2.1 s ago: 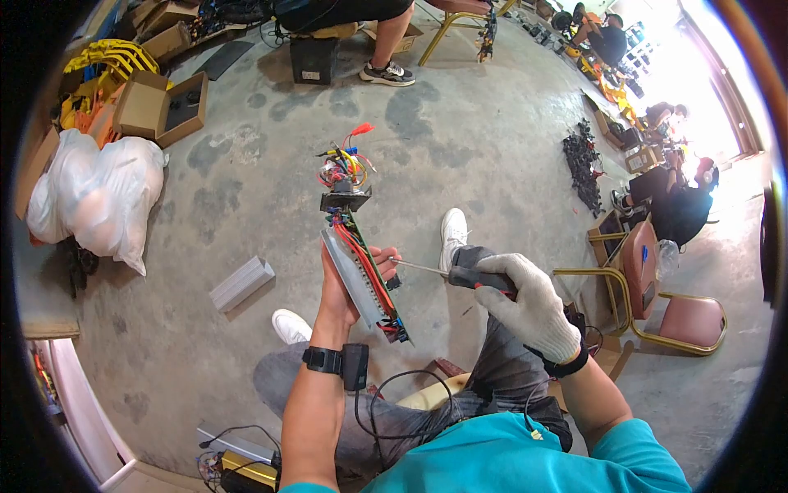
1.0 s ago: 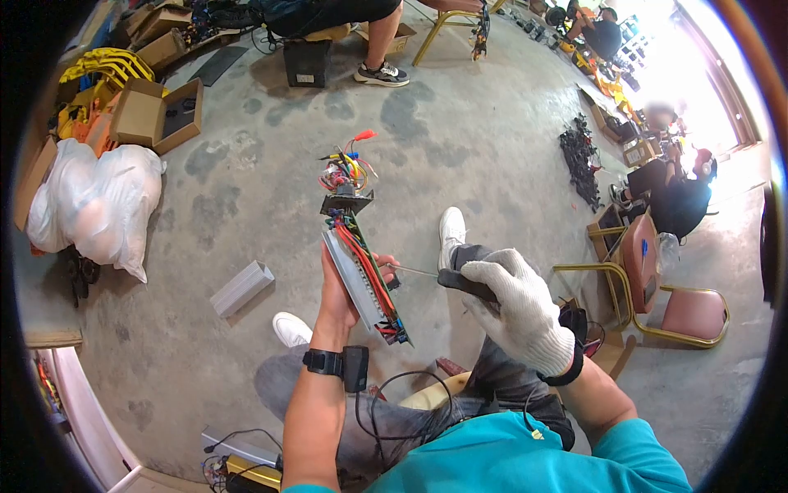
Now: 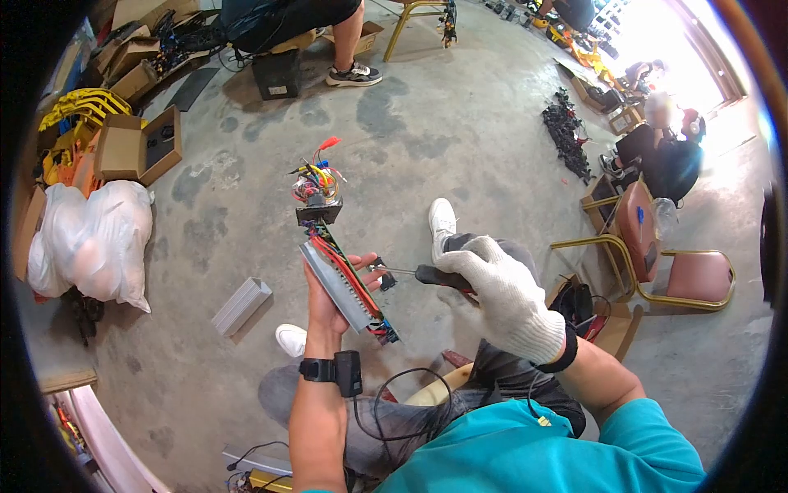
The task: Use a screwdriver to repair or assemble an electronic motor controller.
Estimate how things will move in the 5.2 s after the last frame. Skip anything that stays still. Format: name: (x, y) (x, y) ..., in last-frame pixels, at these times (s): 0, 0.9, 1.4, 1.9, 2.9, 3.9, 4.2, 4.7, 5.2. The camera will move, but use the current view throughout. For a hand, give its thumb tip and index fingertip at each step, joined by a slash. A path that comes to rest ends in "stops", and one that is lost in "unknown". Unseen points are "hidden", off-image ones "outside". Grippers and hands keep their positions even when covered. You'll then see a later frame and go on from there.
motor controller circuit board with heatsink and wires: (339, 266) (352, 263) stops
black and red screwdriver: (428, 275) (409, 269) (407, 267) (398, 269) (388, 269) (396, 272) (396, 270) (401, 265) (394, 270)
left hand: (301, 251)/(354, 257) (298, 249)/(342, 240) (302, 248)/(345, 240) unknown
right hand: (446, 295)/(443, 264) (447, 287)/(431, 252) (446, 282)/(426, 250) (443, 284)/(413, 263) (429, 287)/(409, 241) (434, 285)/(417, 235) (435, 278)/(419, 232) (447, 273)/(425, 220) (430, 283)/(412, 231)

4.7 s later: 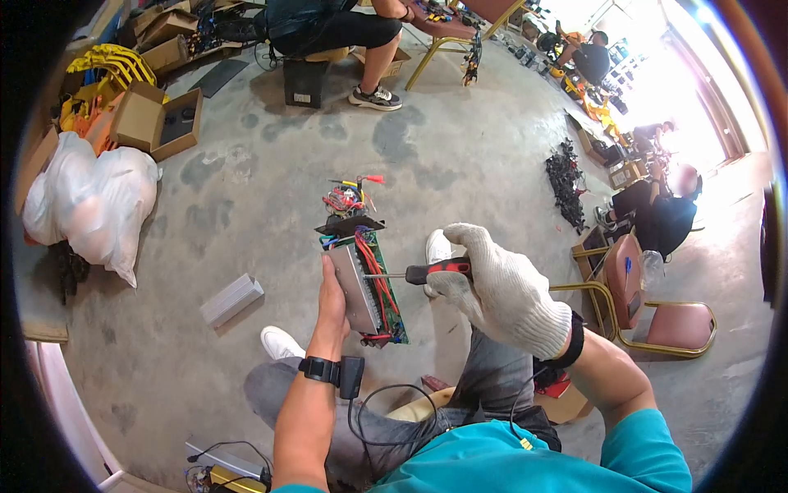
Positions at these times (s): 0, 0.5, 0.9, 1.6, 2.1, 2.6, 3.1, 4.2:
right hand: (458, 288)/(448, 238) (446, 293)/(439, 244) (444, 295)/(436, 242) (445, 294)/(437, 243) (450, 281)/(450, 230) (449, 285)/(446, 230) (447, 287)/(438, 237) (446, 280)/(446, 220)

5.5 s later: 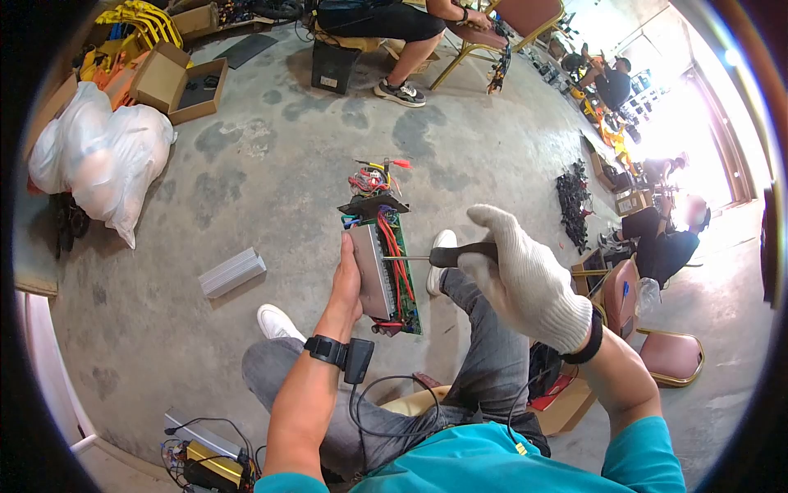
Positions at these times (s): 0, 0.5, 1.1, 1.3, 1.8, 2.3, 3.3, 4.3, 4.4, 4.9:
motor controller circuit board with heatsink and wires: (382, 259) (382, 259) (383, 259) (381, 259) (382, 259) (383, 260) (335, 262) (321, 261) (322, 261) (335, 262)
black and red screwdriver: (443, 256) (442, 256) (441, 255) (444, 257) (442, 258) (445, 260) (427, 261) (380, 262) (380, 262) (409, 243)
left hand: (340, 231)/(378, 237) (342, 231)/(377, 236) (341, 232)/(377, 237) (340, 231)/(376, 235) (343, 232)/(379, 238) (344, 233)/(379, 236) (319, 239)/(354, 230) (318, 244)/(340, 239) (319, 244)/(340, 239) (304, 245)/(350, 236)
right hand: (473, 274)/(474, 214) (475, 274)/(476, 212) (477, 268)/(474, 212) (477, 269)/(474, 213) (474, 276)/(463, 230) (471, 275)/(461, 251) (435, 261)/(434, 265) (379, 260)/(387, 260) (379, 259)/(387, 260) (415, 243)/(415, 246)

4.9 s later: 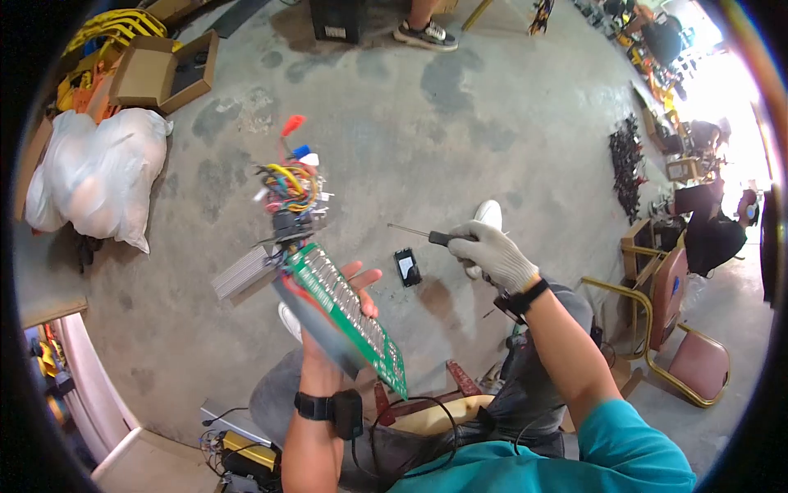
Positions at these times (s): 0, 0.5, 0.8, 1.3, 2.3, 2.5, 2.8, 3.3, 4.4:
motor controller circuit board with heatsink and wires: (330, 299) (361, 293) (363, 296) (360, 297) (361, 293) (362, 296) (366, 295) (375, 290) (380, 297)
black and red screwdriver: (438, 238) (483, 330) (480, 336) (478, 337) (474, 334) (473, 336) (475, 338) (540, 378) (445, 412)
left hand: (287, 283)/(350, 258) (303, 275)/(382, 261) (303, 274)/(387, 263) (310, 273)/(388, 265) (305, 271)/(382, 261) (307, 271)/(384, 263) (306, 271)/(385, 264) (306, 264)/(371, 253) (312, 270)/(373, 259)
right hand: (447, 242)/(447, 240) (507, 355)/(503, 326) (503, 363)/(504, 330) (503, 364)/(507, 329) (497, 363)/(503, 329) (495, 363)/(504, 330) (500, 362)/(513, 329) (566, 405)/(599, 366) (492, 424)/(486, 423)

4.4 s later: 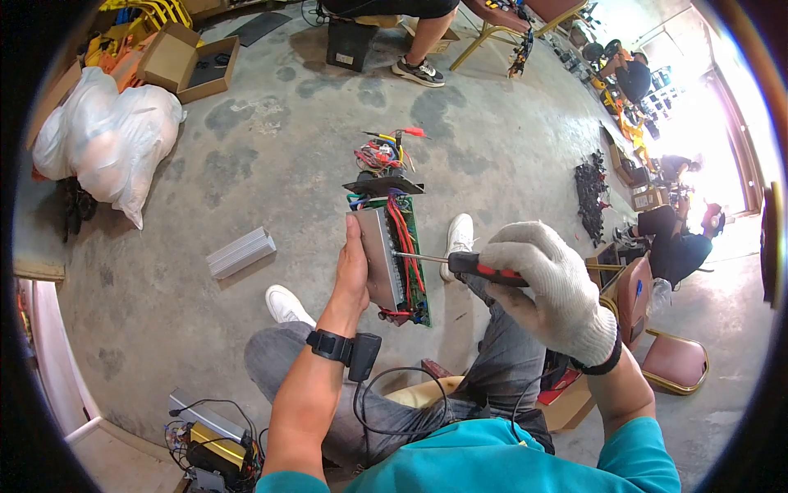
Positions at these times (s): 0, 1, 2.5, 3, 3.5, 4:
right hand: (493, 284)/(492, 250) (496, 284)/(494, 226) (496, 279)/(498, 221) (489, 276)/(497, 222) (489, 277)/(493, 227) (501, 270)/(502, 222)

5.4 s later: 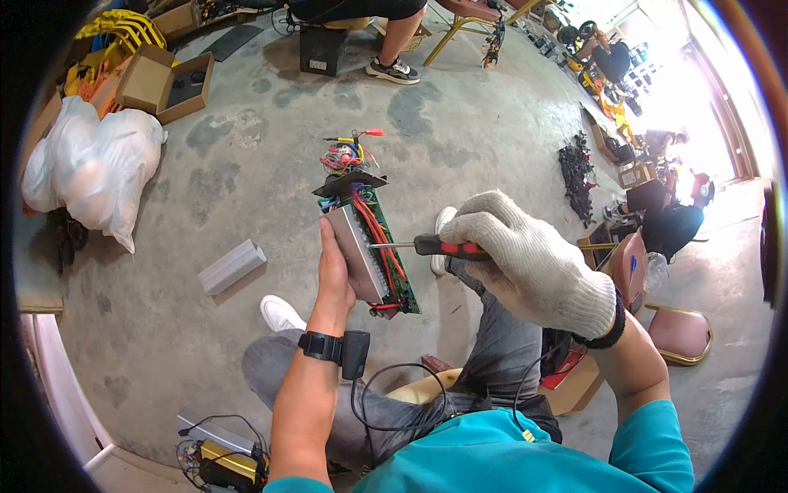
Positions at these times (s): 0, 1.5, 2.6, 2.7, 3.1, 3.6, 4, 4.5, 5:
motor controller circuit board with heatsink and wires: (366, 239) (365, 239) (364, 241) (365, 239) (339, 243) (291, 253) (283, 257) (283, 247) (285, 247)
black and red screwdriver: (428, 245) (434, 239) (427, 246) (427, 245) (493, 196) (427, 226) (393, 248) (375, 257) (371, 255)
left hand: (317, 216)/(358, 213) (316, 215)/(357, 213) (316, 216)/(355, 214) (316, 216)/(355, 214) (301, 222)/(351, 216) (269, 231)/(306, 216) (265, 229)/(291, 216) (273, 232)/(298, 215) (277, 237)/(302, 223)
right hand: (468, 261)/(457, 227) (463, 255)/(463, 205) (461, 265)/(454, 232) (459, 261)/(456, 229) (527, 200)/(523, 193) (443, 223)/(440, 233) (399, 244)/(399, 253) (376, 256)/(378, 262) (373, 253)/(375, 260)

